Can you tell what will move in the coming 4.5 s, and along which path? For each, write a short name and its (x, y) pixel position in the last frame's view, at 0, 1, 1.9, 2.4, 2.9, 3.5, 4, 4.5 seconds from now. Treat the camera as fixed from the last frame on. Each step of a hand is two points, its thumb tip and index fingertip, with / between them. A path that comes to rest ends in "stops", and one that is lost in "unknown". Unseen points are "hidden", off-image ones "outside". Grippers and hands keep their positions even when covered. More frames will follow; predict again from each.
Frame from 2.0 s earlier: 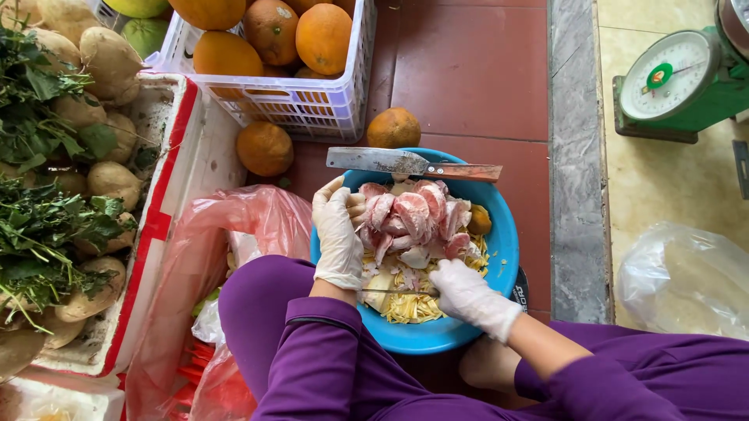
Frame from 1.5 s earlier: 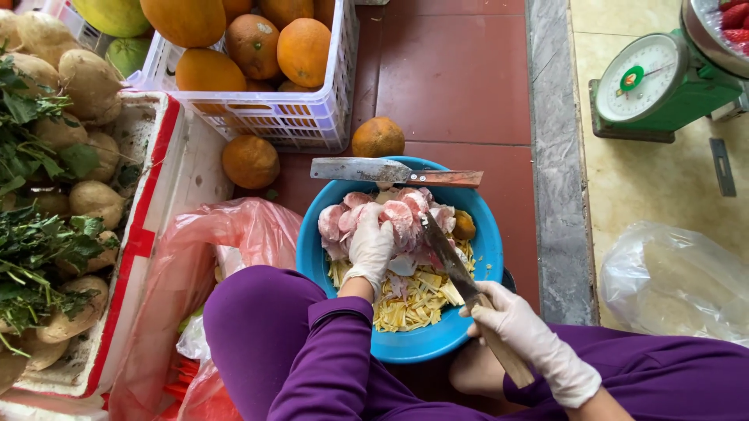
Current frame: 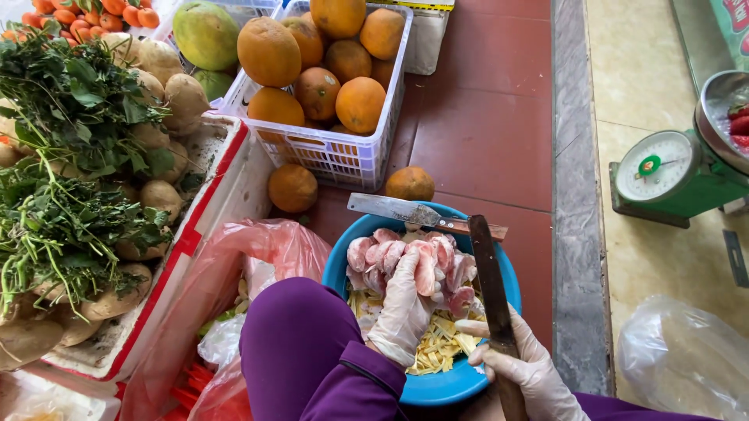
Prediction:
dark-bladed knife with plain wooden handle: (499, 324) (476, 304) (475, 331) (450, 303) (454, 311) (452, 299) (465, 279) (460, 306)
pink pomelo segment: (425, 268) (430, 258) (428, 255) (429, 254) (430, 255) (444, 264) (448, 275) (441, 259)
left hand: (414, 250)/(426, 250) (413, 245)/(423, 241) (410, 235)/(425, 232) (407, 239)/(423, 232) (420, 241)/(427, 238) (437, 246)/(450, 243) (441, 249)/(448, 260) (434, 242)/(444, 248)
right hand: (485, 357)/(487, 302) (465, 325)/(480, 278) (463, 315)/(463, 279) (447, 310)/(445, 273) (446, 330)/(445, 278) (443, 319)/(450, 258) (470, 285)/(459, 286) (454, 325)/(461, 263)

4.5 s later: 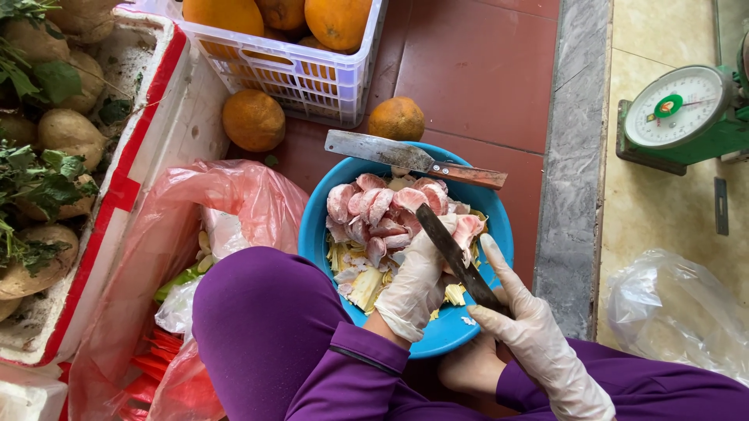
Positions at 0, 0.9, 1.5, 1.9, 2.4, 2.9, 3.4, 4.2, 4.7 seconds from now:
dark-bladed knife with plain wooden handle: (485, 297) (531, 263) (527, 260) (419, 297) (429, 310) stops
pink pomelo segment: (465, 239) (470, 265) (476, 298) (515, 317) (470, 253) (475, 254) (475, 251) (480, 253) (477, 237)
left hand: (462, 220)/(473, 228) (474, 238)/(497, 242) (490, 280)/(502, 288) (523, 290)/(547, 300) (461, 224)/(472, 220) (470, 226)/(479, 221) (469, 222)/(479, 217) (483, 244)/(491, 233) (470, 209)/(484, 202)
right hand: (474, 317)/(487, 244) (534, 266)/(503, 228) (534, 275)/(499, 234) (460, 292)/(438, 267) (500, 255)/(502, 238) (485, 261)/(480, 239) (478, 261)/(479, 241) (494, 253)/(489, 264) (496, 254)/(482, 264)

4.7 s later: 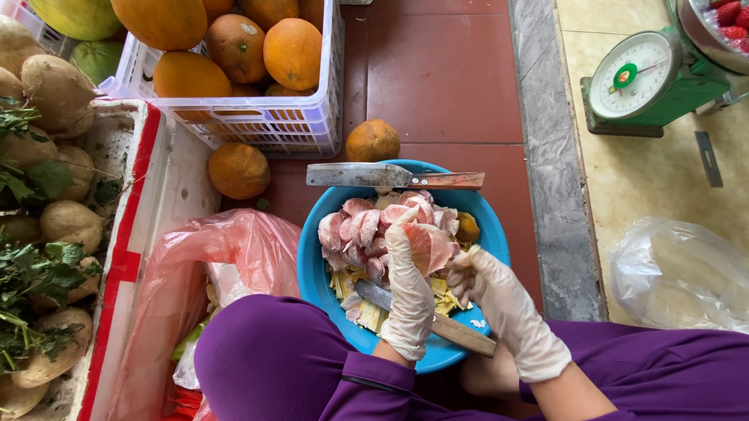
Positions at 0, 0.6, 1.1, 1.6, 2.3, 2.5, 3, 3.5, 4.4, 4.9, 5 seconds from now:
pink pomelo segment: (426, 247) (422, 251) (426, 252) (422, 261) (455, 251) (455, 250) (460, 251) (463, 258) (475, 262) (430, 255) (428, 254)
left hand: (411, 223)/(427, 212) (406, 228)/(405, 222) (424, 229)/(420, 231) (421, 234)/(415, 222) (442, 240)/(435, 240) (441, 239)/(442, 231) (444, 243)/(443, 237) (445, 248)/(447, 240) (467, 261)/(466, 236) (406, 225)/(421, 213) (409, 223)/(429, 213)
right hand: (462, 255)/(453, 268) (455, 264)/(455, 260) (449, 261)/(446, 244) (443, 288)/(454, 295) (476, 251)/(483, 197) (472, 251)/(472, 232) (467, 247)/(468, 234) (486, 241)/(472, 227) (472, 250)/(472, 245) (440, 266)/(448, 258) (431, 270)/(439, 267)

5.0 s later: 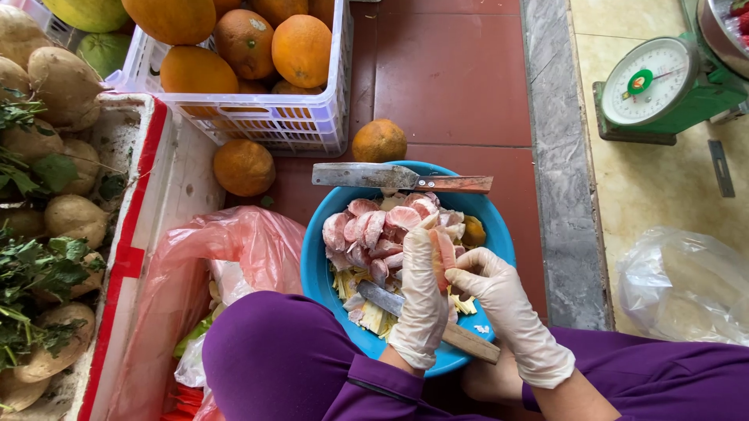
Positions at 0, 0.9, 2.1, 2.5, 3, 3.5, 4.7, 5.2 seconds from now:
pink pomelo segment: (442, 258) (460, 265) (461, 272) (452, 271) (455, 272) (433, 258) (423, 253) (438, 246)
left hand: (426, 227)/(446, 217) (451, 227)/(454, 232) (450, 240)/(456, 229) (439, 241)/(453, 225) (444, 242)/(466, 227) (405, 226)/(439, 211) (402, 225)/(412, 207) (414, 227)/(421, 205)
right hand: (443, 274)/(452, 271) (494, 260)/(485, 235) (474, 249)/(475, 242) (488, 252)/(484, 246) (504, 239)/(504, 234) (452, 311)/(460, 277) (496, 254)/(503, 263) (457, 260)/(457, 263)

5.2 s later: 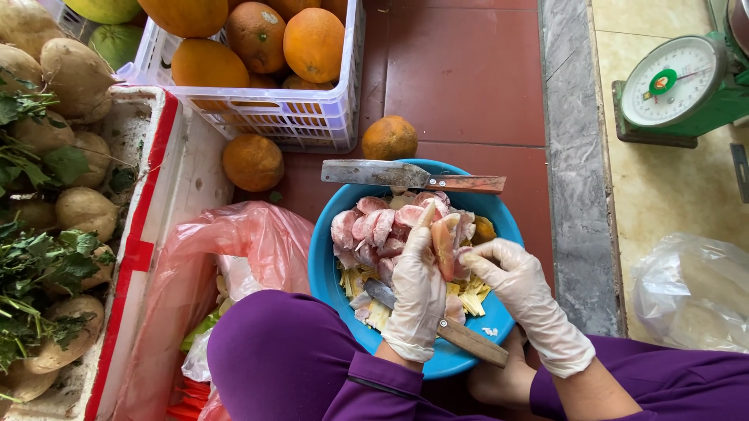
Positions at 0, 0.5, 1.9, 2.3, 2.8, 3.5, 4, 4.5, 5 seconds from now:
pink pomelo segment: (447, 246) (455, 258) (449, 266) (445, 257) (444, 263) (439, 260) (450, 249) (447, 245) (439, 250)
left hand: (423, 226)/(431, 204) (449, 232)/(442, 221) (444, 241)/(445, 237) (428, 231)/(428, 223) (430, 235)/(432, 229) (430, 236)/(434, 230) (444, 224)/(448, 216) (431, 228)/(433, 212) (420, 231)/(425, 216)
right hand: (466, 260)/(465, 264) (458, 258)/(462, 250) (462, 262)/(462, 253) (455, 267)/(453, 258) (453, 260)/(456, 255) (456, 265)/(454, 252) (448, 266)/(451, 258) (469, 257)/(467, 243) (464, 258)/(466, 254)

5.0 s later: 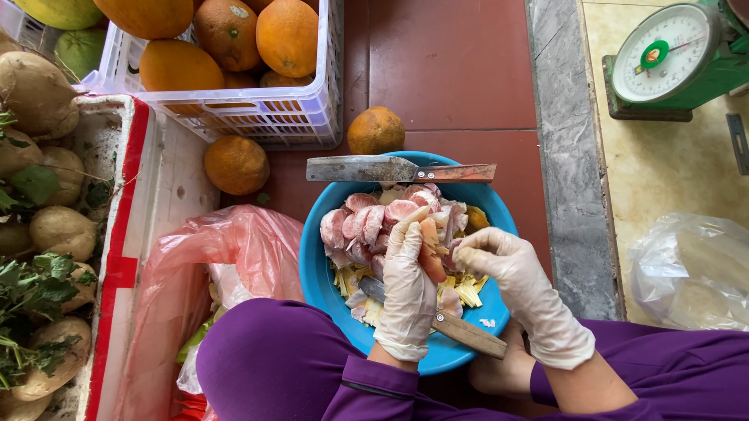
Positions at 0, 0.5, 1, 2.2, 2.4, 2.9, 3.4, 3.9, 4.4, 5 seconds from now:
pink pomelo segment: (431, 249) (443, 251) (441, 254) (431, 253) (444, 252) (436, 254) (443, 245) (455, 247) (439, 252) (433, 261)
left hand: (411, 231)/(415, 215) (429, 225)/(436, 213) (428, 228)/(433, 216) (413, 228)/(416, 214) (425, 235)/(431, 223) (415, 228)/(421, 215) (426, 227)/(432, 211) (442, 225)/(446, 211) (417, 226)/(424, 210) (418, 234)/(423, 206)
right hand: (457, 256)/(459, 251) (445, 270)/(448, 267) (445, 270)/(451, 269) (456, 261)/(462, 251) (445, 257)/(447, 235) (446, 254)/(451, 246) (445, 275)/(448, 266) (448, 275)/(450, 272) (464, 256)/(461, 258) (488, 258)/(482, 263)

